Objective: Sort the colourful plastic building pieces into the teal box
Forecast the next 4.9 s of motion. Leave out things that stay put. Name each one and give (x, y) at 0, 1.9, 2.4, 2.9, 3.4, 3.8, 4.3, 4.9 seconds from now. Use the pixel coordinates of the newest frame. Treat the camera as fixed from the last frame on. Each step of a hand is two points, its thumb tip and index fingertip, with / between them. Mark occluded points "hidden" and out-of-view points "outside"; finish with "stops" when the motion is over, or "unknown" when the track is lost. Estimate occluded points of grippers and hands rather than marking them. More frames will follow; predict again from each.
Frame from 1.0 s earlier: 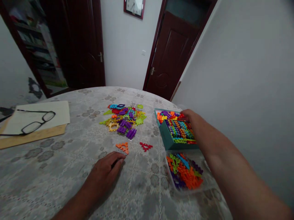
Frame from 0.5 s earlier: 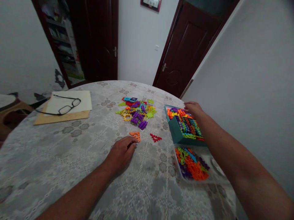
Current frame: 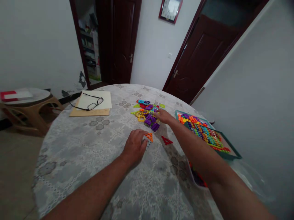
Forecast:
pile of colourful plastic pieces: (149, 114) (151, 131) (149, 129) (148, 132) (149, 136) (150, 135) (151, 132) (153, 133)
bunch of purple pieces: hidden hidden hidden hidden hidden (155, 156) (154, 145) (164, 156)
left hand: (145, 140)/(149, 134) (149, 145)/(146, 132) (154, 150)/(149, 132) (154, 149)/(149, 132) (149, 142)/(148, 132) (147, 143)/(150, 133) (146, 141)/(150, 134) (144, 142)/(149, 138)
right hand: (154, 113)/(155, 112) (158, 109)/(160, 107) unknown

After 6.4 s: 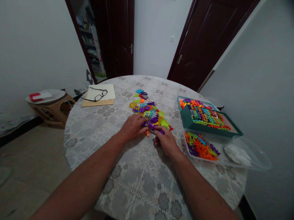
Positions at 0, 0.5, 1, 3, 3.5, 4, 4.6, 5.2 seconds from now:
bunch of purple pieces: hidden hidden hidden (153, 119) (153, 120) (151, 124) (153, 124) (151, 131)
left hand: (147, 128)/(149, 121) (145, 131)/(149, 125) (149, 128)/(153, 123) (144, 118)/(144, 118) (144, 122)/(146, 120) (149, 129)/(150, 123) (149, 126)/(150, 119) (138, 116)/(140, 118)

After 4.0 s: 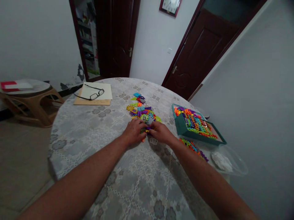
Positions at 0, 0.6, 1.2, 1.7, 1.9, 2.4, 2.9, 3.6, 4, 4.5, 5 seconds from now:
bunch of purple pieces: (148, 129) (150, 129) (148, 136) (148, 140) (147, 142) (146, 150) (183, 123) (199, 113) hidden hidden hidden
left hand: (146, 133)/(148, 128) (146, 130)/(148, 124) (137, 120)/(138, 122) (134, 120)/(138, 118) (136, 122)/(139, 121) (137, 123)/(139, 121) (139, 125)/(140, 122) (139, 125)/(139, 122) (140, 125)/(139, 121) (138, 128)/(137, 124) (142, 128)/(141, 128)
right hand: (151, 131)/(149, 130) (150, 127)/(151, 126) (149, 140)/(148, 138) (146, 143)/(147, 139) (145, 145)/(145, 139) (142, 154)/(143, 146) (183, 118)/(184, 121) (201, 104)/(202, 106) (174, 122)/(172, 118) (127, 163)/(128, 147) (147, 143)/(144, 139)

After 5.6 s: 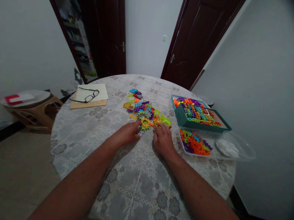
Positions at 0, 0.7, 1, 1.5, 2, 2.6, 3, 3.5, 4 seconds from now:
stack of yellow and green square pieces: hidden hidden hidden (145, 131) (144, 133) (147, 134) (145, 137) stops
left hand: (138, 137)/(143, 126) (144, 125)/(146, 117) (142, 125)/(146, 117) (143, 132)/(143, 134) (142, 137)/(142, 137) (141, 136)/(142, 136) (142, 138)/(143, 137) stops
right hand: (156, 133)/(153, 128) (147, 138)/(143, 134) (149, 137)/(148, 134) (152, 134)/(152, 127) (149, 137)/(149, 135) (154, 134)/(151, 132) (152, 137)/(147, 135) (162, 134)/(161, 130) (162, 133)/(160, 132)

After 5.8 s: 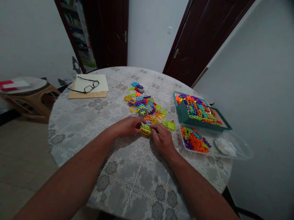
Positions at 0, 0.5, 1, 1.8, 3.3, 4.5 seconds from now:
stack of yellow and green square pieces: (146, 129) (146, 130) (146, 130) (146, 129) (146, 128) (221, 108)
left hand: (142, 132)/(147, 125) (142, 133)/(145, 128) (141, 134)/(143, 131) (142, 133)/(147, 123) (145, 132)/(143, 130) (148, 125)/(147, 123)
right hand: (154, 130)/(149, 128) (162, 128)/(162, 119) (159, 129)/(155, 122) (154, 128)/(151, 123) (160, 128)/(160, 127) (220, 109)/(222, 108)

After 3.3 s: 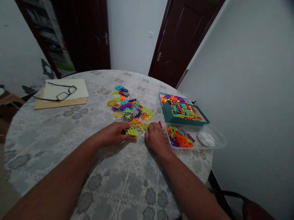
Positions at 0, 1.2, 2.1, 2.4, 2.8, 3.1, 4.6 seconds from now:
stack of yellow and green square pieces: (132, 133) (198, 106) hidden hidden hidden hidden hidden
lime green triangle pieces: hidden (139, 130) (139, 130) (139, 130) (139, 130) (136, 129) (132, 135)
left hand: (131, 137)/(129, 136) (133, 129)/(133, 128) (124, 121)/(125, 119) (124, 122)/(125, 120) (126, 127)/(128, 123) (128, 132)/(130, 127) (130, 128)/(131, 130)
right hand: (148, 131)/(147, 130) (198, 107)/(199, 106) (211, 112)/(209, 113) (178, 124)/(175, 122) (140, 138)/(143, 132) (139, 135)/(139, 133) (135, 138)/(134, 133)

